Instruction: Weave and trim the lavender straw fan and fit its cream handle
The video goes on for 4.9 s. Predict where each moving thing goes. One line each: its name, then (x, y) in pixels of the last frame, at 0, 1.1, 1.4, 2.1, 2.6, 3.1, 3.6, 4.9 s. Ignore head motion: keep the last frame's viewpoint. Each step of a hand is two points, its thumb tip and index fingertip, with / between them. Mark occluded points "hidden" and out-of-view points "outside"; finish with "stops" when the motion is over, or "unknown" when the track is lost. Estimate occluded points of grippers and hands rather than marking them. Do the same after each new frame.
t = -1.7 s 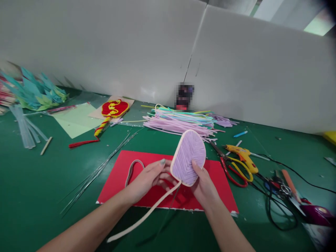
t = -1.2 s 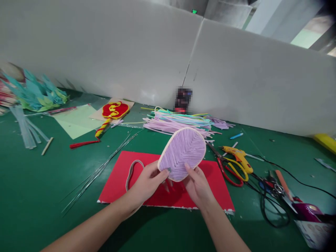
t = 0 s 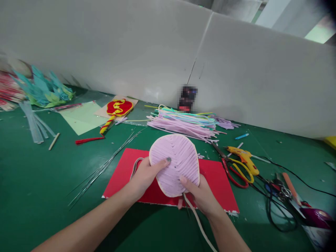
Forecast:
lavender woven fan with cream handle: (175, 165) (163, 149) (164, 150) (162, 149) (163, 150) (164, 149) (167, 153) (167, 153)
left hand: (169, 160)/(171, 156) (157, 150)/(157, 142) (158, 149)/(160, 145) (157, 149)/(156, 141) (159, 151)/(156, 141) (162, 152)/(161, 140) (166, 159)/(163, 144) (162, 154)/(163, 146)
right hand: (180, 177)/(174, 176) (192, 172)/(186, 168) (192, 171)/(185, 168) (188, 170)/(185, 178) (187, 172)/(185, 181) (188, 171)/(186, 179) (185, 168)/(183, 172) (184, 170)/(184, 178)

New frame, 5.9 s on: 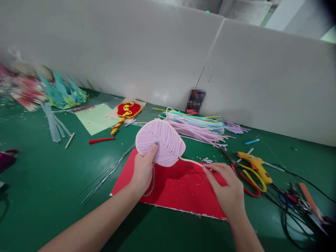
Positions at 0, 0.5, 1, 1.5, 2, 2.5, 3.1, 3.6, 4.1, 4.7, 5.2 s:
lavender woven fan with cream handle: (160, 143) (163, 144) (162, 145) (164, 146) (165, 147) (162, 148) (160, 148) (169, 146) (166, 148) (163, 149) (168, 149)
left hand: (158, 146)/(156, 137) (159, 146)/(157, 138) (161, 147)/(158, 139) (165, 150)/(161, 140) (166, 150)/(160, 140) (163, 149)/(158, 143) (162, 149)/(157, 143) (169, 152)/(165, 140) (168, 151)/(161, 141) (165, 151)/(158, 142) (168, 153)/(162, 143)
right hand: (207, 170)/(205, 168) (200, 173)/(198, 169) (195, 175)/(194, 176) (191, 177)/(190, 183) (192, 177)/(191, 187) (195, 181)/(189, 178) (190, 178)/(188, 175) (195, 180)/(185, 184) (197, 178)/(189, 180) (196, 182)/(190, 174) (191, 180)/(187, 188)

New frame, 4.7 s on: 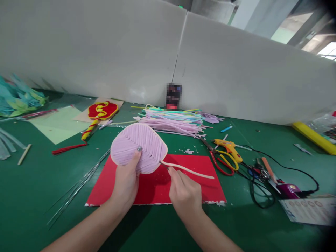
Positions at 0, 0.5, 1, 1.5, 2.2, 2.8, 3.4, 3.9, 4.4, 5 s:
lavender woven fan with cream handle: (139, 148) (146, 148) (148, 149) (148, 150) (146, 151) (147, 150) (147, 151) (147, 150) (147, 150) (145, 149)
left hand: (142, 150)/(135, 142) (145, 151)/(140, 142) (136, 149)/(139, 142) (139, 150)/(139, 143) (139, 152)/(140, 150) (139, 152)/(139, 150) (142, 152)/(141, 147) (141, 152)/(142, 147) (142, 152)/(142, 145) (140, 146)/(141, 142)
right hand: (175, 174)/(170, 168) (171, 173)/(168, 182) (168, 176)/(167, 187) (167, 179)/(169, 190) (164, 177)/(164, 188) (167, 177)/(164, 185) (165, 178)/(166, 187) (165, 187)/(169, 190) (161, 187)/(166, 192) (162, 182)/(155, 184)

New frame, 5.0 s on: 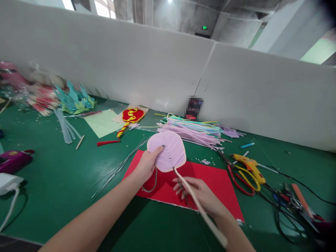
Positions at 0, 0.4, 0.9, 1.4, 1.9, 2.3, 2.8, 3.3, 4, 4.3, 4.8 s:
lavender woven fan with cream handle: (167, 151) (187, 167) (189, 172) stops
cream pipe cleaner loop: (150, 181) (150, 181) (150, 181) (150, 181) (148, 179) (155, 171) (165, 178) (163, 174) (175, 182) (188, 169) (193, 174)
left hand: (165, 148)/(165, 144) (186, 162)/(183, 154) (135, 160)/(138, 154) (137, 164)/(143, 155) (145, 165)/(144, 164) (158, 166)/(155, 170) (172, 176)/(171, 176) (173, 172)/(170, 172) (180, 181)/(180, 179) (170, 168)/(173, 167) (180, 182)/(181, 182)
right hand: (183, 182)/(175, 183) (211, 184)/(204, 180) (211, 194)/(210, 180) (213, 195)/(211, 180) (217, 197)/(217, 182) (205, 177)/(205, 177) (232, 174)/(226, 175) unknown

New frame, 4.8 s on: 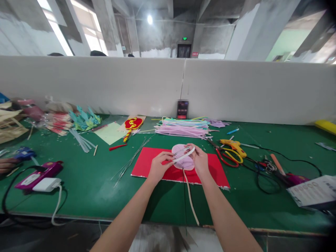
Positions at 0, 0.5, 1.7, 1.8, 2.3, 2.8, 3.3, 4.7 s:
lavender woven fan with cream handle: (183, 157) (183, 157) (183, 157) (183, 157) (183, 157) (181, 157) (180, 157) (187, 147)
cream pipe cleaner loop: (183, 154) (179, 151) (151, 144) (152, 144) (149, 141) stops
left hand: (175, 162)/(175, 161) (168, 155)/(168, 154) (150, 149)/(150, 149) (150, 149)/(150, 149) (154, 150)/(153, 145) (166, 158)/(162, 149) (167, 160)/(162, 151) (180, 157)/(180, 153)
right hand: (191, 147)/(188, 145) (188, 148)/(186, 147) (188, 147)/(184, 147) (188, 147)/(185, 147) (201, 146)/(197, 145) (192, 153)/(191, 149) (191, 151)/(190, 149) (196, 147)/(196, 144)

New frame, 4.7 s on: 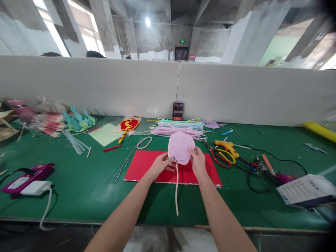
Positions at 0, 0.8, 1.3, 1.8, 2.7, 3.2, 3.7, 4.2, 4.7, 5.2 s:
lavender woven fan with cream handle: (181, 148) (157, 133) (183, 121) (171, 149) (180, 125) (176, 137) (186, 127) (193, 130) (186, 147) (185, 147)
left hand: (174, 158)/(175, 154) (162, 149)/(162, 146) (159, 148)/(162, 143) (146, 143)/(157, 140) (138, 143)/(149, 138) (137, 143)/(147, 137) (145, 144)/(152, 139) (167, 158)/(166, 151) (169, 162)/(168, 151) (168, 160)/(168, 150)
right hand: (190, 148)/(190, 145) (169, 164)/(166, 163) (191, 149)/(186, 151) (196, 161)/(191, 161) (207, 151)/(200, 145) (201, 156)/(195, 153) (208, 151)/(205, 149) (210, 152)/(207, 153) (205, 161)/(201, 164) (203, 162)/(199, 163)

